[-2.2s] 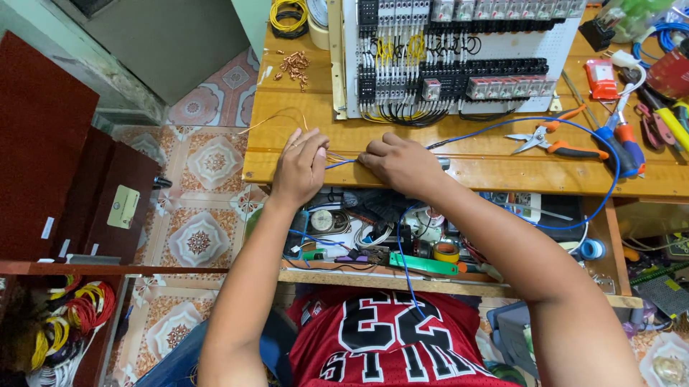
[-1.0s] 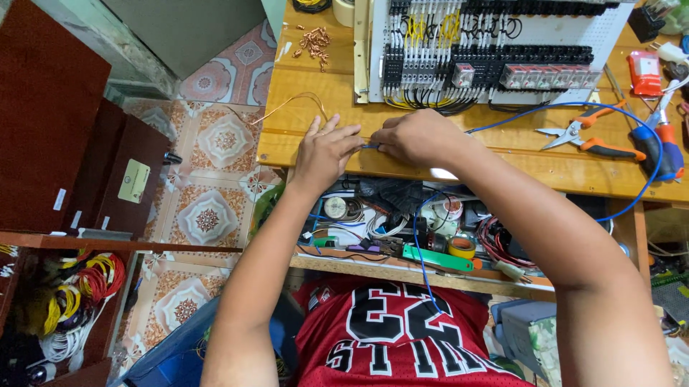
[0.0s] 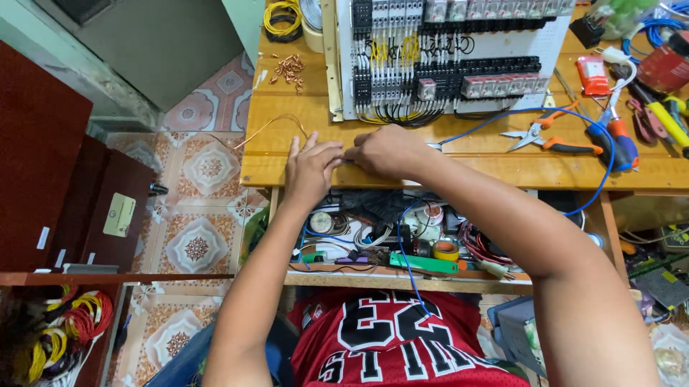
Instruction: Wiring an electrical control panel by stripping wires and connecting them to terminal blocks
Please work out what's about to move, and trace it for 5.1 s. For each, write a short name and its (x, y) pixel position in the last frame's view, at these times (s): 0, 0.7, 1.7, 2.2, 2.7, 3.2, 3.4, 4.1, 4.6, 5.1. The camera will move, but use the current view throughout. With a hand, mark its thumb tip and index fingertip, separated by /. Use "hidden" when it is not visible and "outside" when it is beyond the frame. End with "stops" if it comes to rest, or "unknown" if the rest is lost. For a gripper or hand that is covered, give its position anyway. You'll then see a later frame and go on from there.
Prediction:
blue wire with stripped copper end: (590, 120) (583, 124) (583, 127) (590, 132) (583, 137) (582, 136) (582, 136) (586, 137) stops
silver utility knife: (431, 147) (434, 148) (438, 156) hidden hidden hidden hidden (444, 158) (449, 161) (450, 159)
right hand: (356, 161)/(362, 161) (359, 162)/(364, 161) (363, 162)/(368, 166) (370, 161)/(376, 161) (370, 167)/(370, 161) (365, 167)/(365, 164) (365, 167)/(366, 164) (366, 166)/(377, 167) (373, 163)/(377, 168) (375, 165)/(379, 168)

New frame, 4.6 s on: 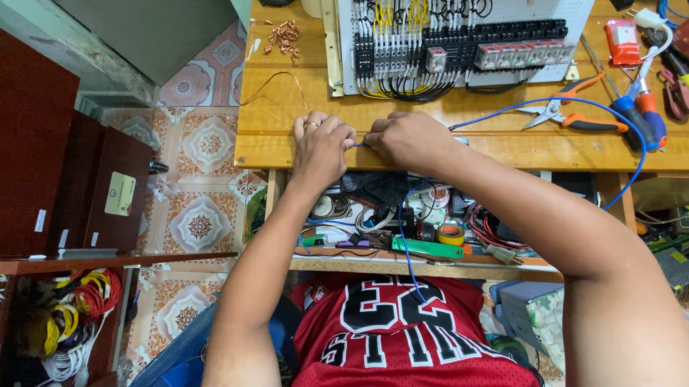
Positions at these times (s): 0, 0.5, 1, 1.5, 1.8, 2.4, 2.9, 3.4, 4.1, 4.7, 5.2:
blue wire with stripped copper end: (618, 114) (619, 113) (625, 116) (619, 114) (618, 114) (618, 113) (618, 115) (621, 121) (621, 123) (624, 122) (630, 123)
silver utility knife: (459, 141) (460, 138) (465, 138) (468, 133) (470, 132) (474, 128) (477, 129) (481, 131) (487, 132) (496, 134) (500, 146)
right hand: (376, 143)/(380, 148) (378, 145)/(382, 148) (381, 145)/(385, 147) (385, 144)/(388, 146) (387, 145)/(390, 147) (389, 146)/(393, 146) (393, 146)/(395, 145) (394, 144)/(395, 145) (399, 144)/(401, 145) (407, 144)/(411, 146) (416, 145)/(419, 153)

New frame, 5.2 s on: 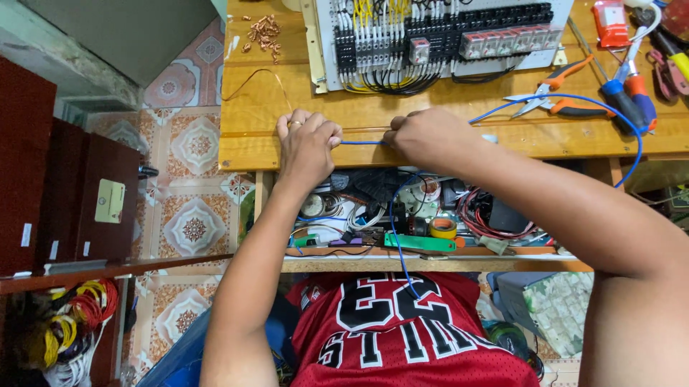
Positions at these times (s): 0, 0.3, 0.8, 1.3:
silver utility knife: (487, 139) (455, 139) (406, 139) (422, 151)
left hand: (335, 141)/(335, 144) (335, 141)/(334, 143) (340, 138)/(337, 138) (323, 130)/(323, 124)
right hand: (402, 142)/(406, 149) (399, 151)/(403, 152) (399, 150)/(396, 132) (424, 151)/(433, 144)

